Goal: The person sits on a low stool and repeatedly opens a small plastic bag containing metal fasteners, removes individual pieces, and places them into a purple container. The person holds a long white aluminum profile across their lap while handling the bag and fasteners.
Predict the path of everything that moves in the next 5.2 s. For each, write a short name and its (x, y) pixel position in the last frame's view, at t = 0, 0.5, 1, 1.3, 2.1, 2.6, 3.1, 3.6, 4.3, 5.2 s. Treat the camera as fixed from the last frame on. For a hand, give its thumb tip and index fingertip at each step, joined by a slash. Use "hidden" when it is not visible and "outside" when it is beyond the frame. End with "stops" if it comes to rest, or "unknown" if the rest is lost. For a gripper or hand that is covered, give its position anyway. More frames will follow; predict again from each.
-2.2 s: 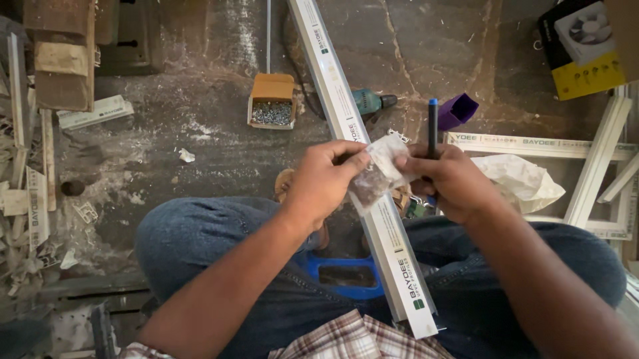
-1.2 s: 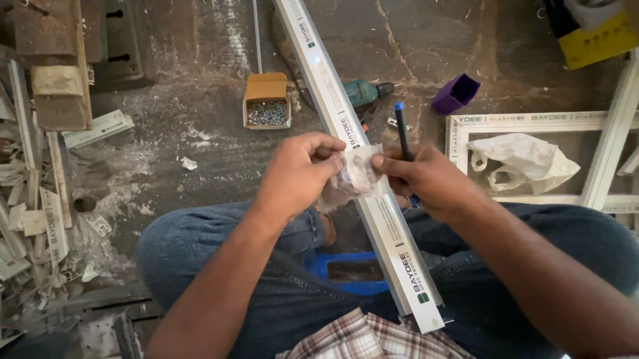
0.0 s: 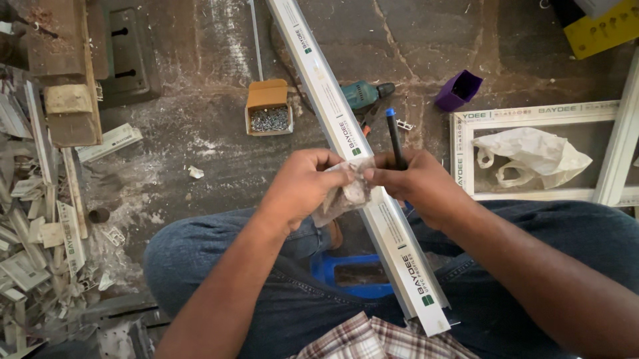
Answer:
small clear plastic bag of fasteners: (345, 189) (350, 189) (355, 195) (362, 184) (377, 184) (372, 187) (374, 189) (367, 190) stops
black marker with blue ends: (396, 148) (404, 145) (412, 143) (412, 142) (431, 140) (426, 143) (430, 149) (413, 150) (432, 140) (424, 154)
left hand: (351, 175)/(352, 172) (356, 170)/(359, 168) (360, 168)/(361, 166) (361, 167)/(361, 162) (367, 176)/(369, 163) (368, 167)/(372, 162) (370, 174)/(371, 166) (366, 180)/(367, 170) (368, 182)/(370, 169) (364, 179)/(369, 176)
right hand: (368, 177)/(368, 176) (371, 174)/(370, 172) (372, 171)/(368, 167) (375, 173)/(372, 170) (384, 172)/(382, 159) (384, 166)/(384, 170) (389, 177)/(391, 173) (377, 174)/(377, 173) (384, 171)/(380, 163) (382, 181)/(388, 177)

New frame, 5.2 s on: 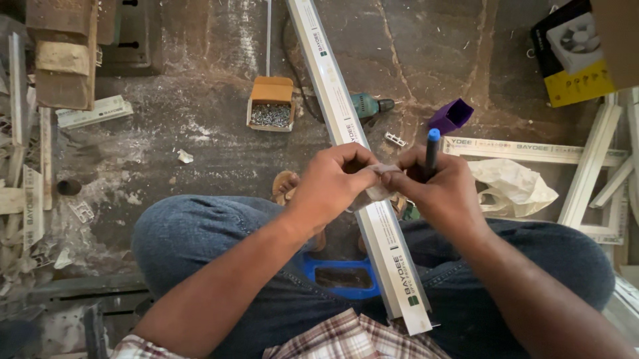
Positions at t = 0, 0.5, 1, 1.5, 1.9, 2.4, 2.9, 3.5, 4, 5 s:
black marker with blue ends: (431, 158) (441, 157) (441, 161) (444, 172) (452, 171) (450, 168) (411, 162) (409, 153) (416, 167) (440, 144)
left hand: (375, 173)/(379, 171) (379, 172)/(378, 166) (379, 172)/(377, 160) (378, 179)/(377, 168) (383, 186)/(379, 173) (381, 180)/(377, 168) (372, 181)/(366, 173) (377, 174)/(371, 172) (380, 174)/(373, 164) (384, 182)/(384, 171)
right hand: (390, 178)/(394, 176) (395, 174)/(394, 166) (395, 174)/(393, 167) (389, 180)/(390, 169) (393, 182)/(392, 161) (394, 184)/(391, 163) (381, 177)/(382, 175) (380, 170)/(381, 168) (387, 170)/(388, 169) (417, 154)/(410, 153)

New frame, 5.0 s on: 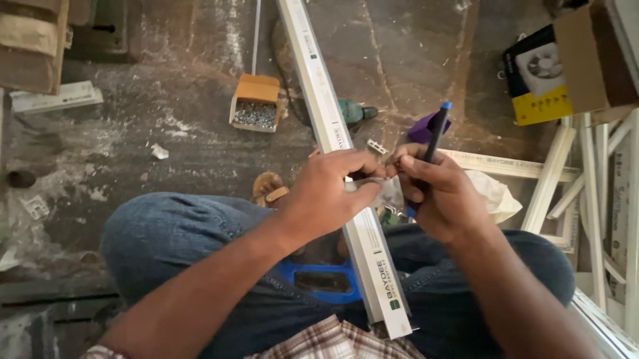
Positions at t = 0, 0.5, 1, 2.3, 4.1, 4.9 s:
small clear plastic bag of fasteners: (379, 189) (382, 189) (379, 190) (376, 180) (380, 169) (368, 187)
black marker with blue ends: (431, 152) (439, 149) (581, 82) outside hidden (420, 149)
left hand: (379, 186)/(378, 175) (378, 187)/(373, 174) (369, 184)/(366, 174) (364, 173)/(361, 168) (367, 165)/(363, 162) (372, 177)/(366, 175)
right hand: (409, 160)/(402, 159) (416, 159)/(407, 158) (555, 56)/(550, 65) outside outside (381, 173)/(382, 171)

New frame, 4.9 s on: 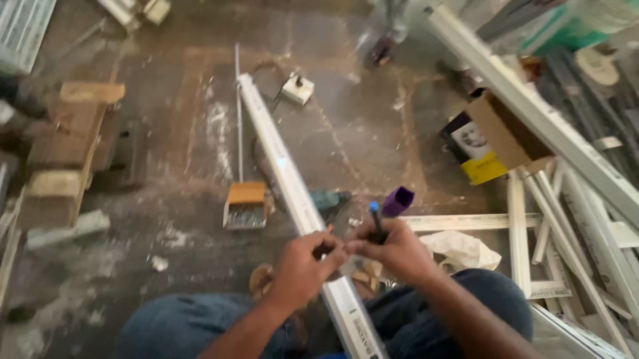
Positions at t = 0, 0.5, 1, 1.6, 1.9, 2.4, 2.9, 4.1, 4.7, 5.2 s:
small clear plastic bag of fasteners: (343, 262) (350, 258) (347, 257) (347, 257) (346, 256) (353, 252) (336, 240) (326, 232) (336, 243) (342, 240)
black marker with blue ends: (378, 223) (392, 224) (385, 242) (385, 237) (387, 238) (402, 218) (412, 219) hidden (370, 227) (374, 235)
left hand: (344, 253)/(340, 252) (349, 251)/(344, 250) (345, 255)/(342, 247) (345, 254)/(344, 245) (348, 253)/(346, 243) (346, 249)/(344, 243) (330, 234)/(329, 236) (317, 231)/(313, 228) (331, 242)/(328, 235) (336, 241)/(334, 234)
right hand: (352, 248)/(353, 246) (361, 251)/(361, 246) (356, 257)/(352, 247) (353, 254)/(350, 249) (354, 253)/(351, 247) (368, 238)/(364, 236) (384, 232)/(380, 225) unknown

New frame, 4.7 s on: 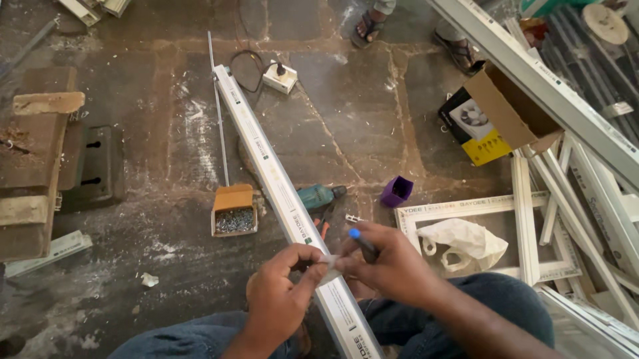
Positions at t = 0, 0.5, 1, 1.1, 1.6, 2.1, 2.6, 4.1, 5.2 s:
small clear plastic bag of fasteners: (329, 268) (334, 266) (328, 269) (328, 270) (330, 268) (327, 270) (329, 265) (338, 266) (340, 258)
black marker with blue ends: (365, 246) (371, 258) (371, 262) (370, 263) (364, 263) (355, 268) (366, 253) (398, 261) (393, 229)
left hand: (323, 267)/(318, 258) (328, 267)/(324, 258) (326, 273)/(326, 264) (327, 272)/(325, 264) (328, 277)/(323, 270) (328, 279)/(320, 275) (325, 268)/(317, 265) (331, 274)/(334, 255) (340, 278)/(342, 261)
right hand: (342, 265)/(345, 253) (347, 269)/(349, 263) (343, 271)/(343, 264) (343, 271)/(343, 264) (343, 273)/(343, 264) (344, 277)/(339, 265) (347, 267)/(347, 257) (357, 267)/(357, 261) (364, 259)/(367, 251)

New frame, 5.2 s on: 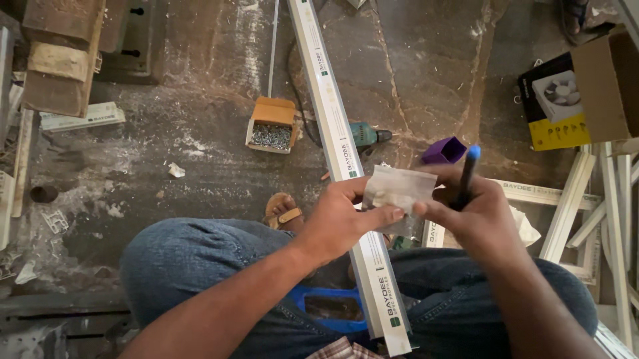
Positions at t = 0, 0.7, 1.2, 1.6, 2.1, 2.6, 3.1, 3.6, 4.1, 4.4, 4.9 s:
small clear plastic bag of fasteners: (398, 193) (366, 176) (368, 178) (373, 191) (388, 195) (377, 164) (409, 176) (394, 210) (401, 210) (397, 213) (404, 201)
black marker with blue ends: (466, 179) outside outside outside (466, 187) (393, 200) (465, 181) (465, 192) (479, 194) (473, 190) (475, 202)
left hand: (399, 213)/(401, 197) (359, 176)/(365, 170) (365, 173)/(376, 165) (369, 188)/(373, 174) (377, 193)/(372, 190) (365, 182)/(372, 170) (386, 196)/(374, 147) (384, 198)/(382, 185) (392, 207)/(391, 179) (381, 203)/(390, 190) (385, 213)/(389, 201)
right hand: (423, 202)/(426, 195) (550, 158)/outside (590, 158)/outside (576, 153)/outside (433, 184)/(442, 158) (369, 224)/(392, 170) (421, 193)/(413, 177) (414, 197)/(411, 192) (419, 202)/(416, 199) (421, 206)/(418, 196) (419, 212)/(430, 200)

